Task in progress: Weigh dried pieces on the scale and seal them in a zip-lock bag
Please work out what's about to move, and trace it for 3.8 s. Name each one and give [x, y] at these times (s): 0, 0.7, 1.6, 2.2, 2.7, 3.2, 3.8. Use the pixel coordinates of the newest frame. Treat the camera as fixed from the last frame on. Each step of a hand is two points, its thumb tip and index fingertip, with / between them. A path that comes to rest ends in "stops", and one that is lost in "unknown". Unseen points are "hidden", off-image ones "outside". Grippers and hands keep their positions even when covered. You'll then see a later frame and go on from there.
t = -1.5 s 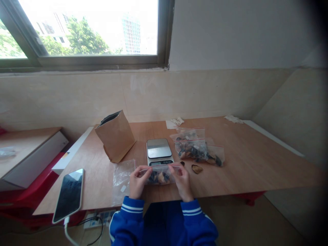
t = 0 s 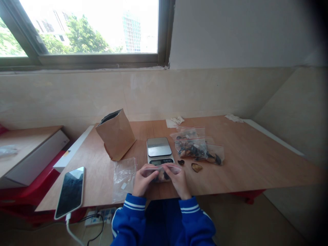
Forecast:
clear zip-lock bag of dried pieces: [161, 174] [161, 175] [177, 166] [212, 157] [214, 151] [211, 151] [211, 151]
small dark dried piece: [181, 163] [181, 163] [181, 163] [181, 163] [181, 163] [180, 153] [153, 143]
left hand: [158, 172]/[158, 170] [158, 169]/[159, 171] [155, 159]/[158, 159] [116, 158]/[93, 154] [120, 153]/[114, 148] [118, 155]/[115, 153] [118, 155]/[116, 153]
right hand: [164, 167]/[162, 167] [159, 169]/[161, 169] [192, 154]/[189, 154] [215, 152]/[225, 146] [199, 152]/[199, 146] [183, 156]/[178, 153] [157, 142]/[154, 135]

